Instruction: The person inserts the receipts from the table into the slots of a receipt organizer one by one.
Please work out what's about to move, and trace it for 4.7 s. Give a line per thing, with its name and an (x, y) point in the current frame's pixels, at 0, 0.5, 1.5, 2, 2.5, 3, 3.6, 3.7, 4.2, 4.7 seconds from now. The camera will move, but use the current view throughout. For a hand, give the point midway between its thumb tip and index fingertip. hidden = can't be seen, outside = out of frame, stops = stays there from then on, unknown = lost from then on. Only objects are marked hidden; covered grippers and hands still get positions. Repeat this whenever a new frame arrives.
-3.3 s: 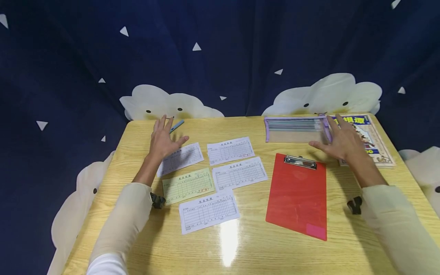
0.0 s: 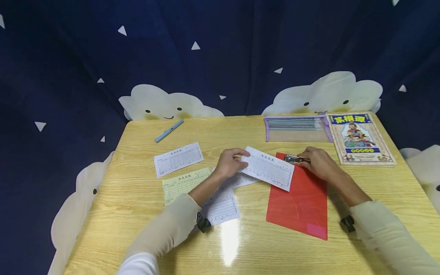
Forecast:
white paper receipt: (267, 169) (288, 179) (299, 179) (301, 177) (301, 174) stops
left hand: (251, 160) (269, 171) (279, 171) (283, 172) (283, 170) (284, 167) (283, 166) (280, 165) (243, 170) (225, 173)

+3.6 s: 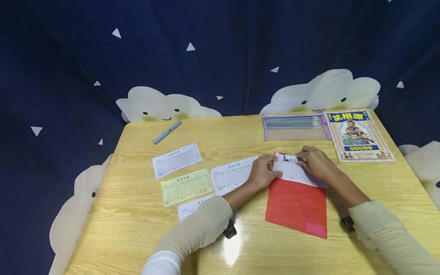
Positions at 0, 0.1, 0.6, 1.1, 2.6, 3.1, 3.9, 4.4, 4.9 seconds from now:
white paper receipt: (236, 174) (236, 174) (236, 174) (236, 174) (238, 167) (235, 161) (252, 158) (273, 176) (292, 183)
left hand: (281, 165) (278, 165) (241, 170) (223, 174) (220, 168) (218, 163) (233, 155) (253, 166) (269, 172)

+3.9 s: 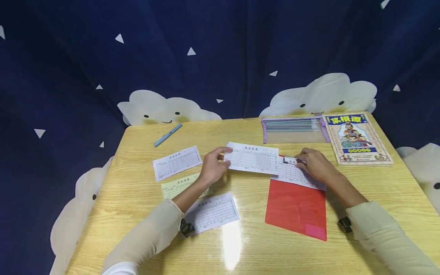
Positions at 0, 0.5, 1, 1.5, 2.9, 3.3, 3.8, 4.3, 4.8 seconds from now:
white paper receipt: (252, 158) (272, 177) (292, 183) (298, 183) (299, 177) stops
left hand: (233, 157) (253, 167) (269, 174) (277, 179) (278, 175) (279, 172) (277, 172) (237, 162) (189, 158)

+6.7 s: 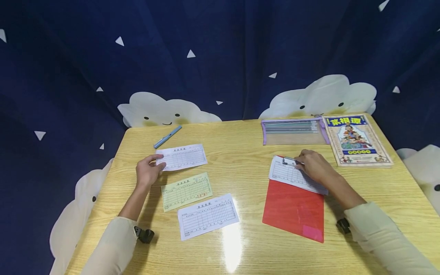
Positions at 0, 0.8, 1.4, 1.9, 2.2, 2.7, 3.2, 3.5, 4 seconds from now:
white paper receipt: (181, 158) (224, 155) (255, 175) (277, 182) (289, 183) (297, 182) (297, 182) (298, 181) (300, 178)
left hand: (166, 160) (208, 155) (239, 167) (259, 174) (269, 175) (278, 179) stops

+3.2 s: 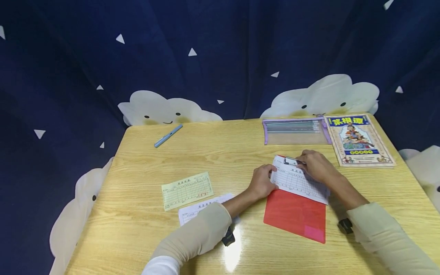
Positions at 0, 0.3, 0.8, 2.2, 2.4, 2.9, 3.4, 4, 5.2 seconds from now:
yellow paper receipt: (187, 191) (187, 191) (187, 191) (187, 191) (187, 191) (187, 191) (187, 191) (187, 191) (202, 167)
left hand: (279, 179) (279, 178) (281, 177) (273, 170) (259, 172) (215, 175) (182, 183) (178, 193) (188, 168)

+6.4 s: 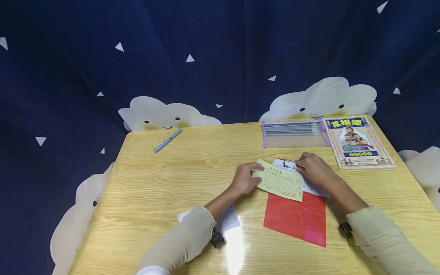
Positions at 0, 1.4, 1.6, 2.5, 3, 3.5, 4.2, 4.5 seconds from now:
yellow paper receipt: (278, 180) (297, 185) (297, 184) (299, 179) stops
left hand: (263, 174) (278, 181) (279, 181) (281, 177) (281, 175) (275, 176) (216, 192) (202, 206)

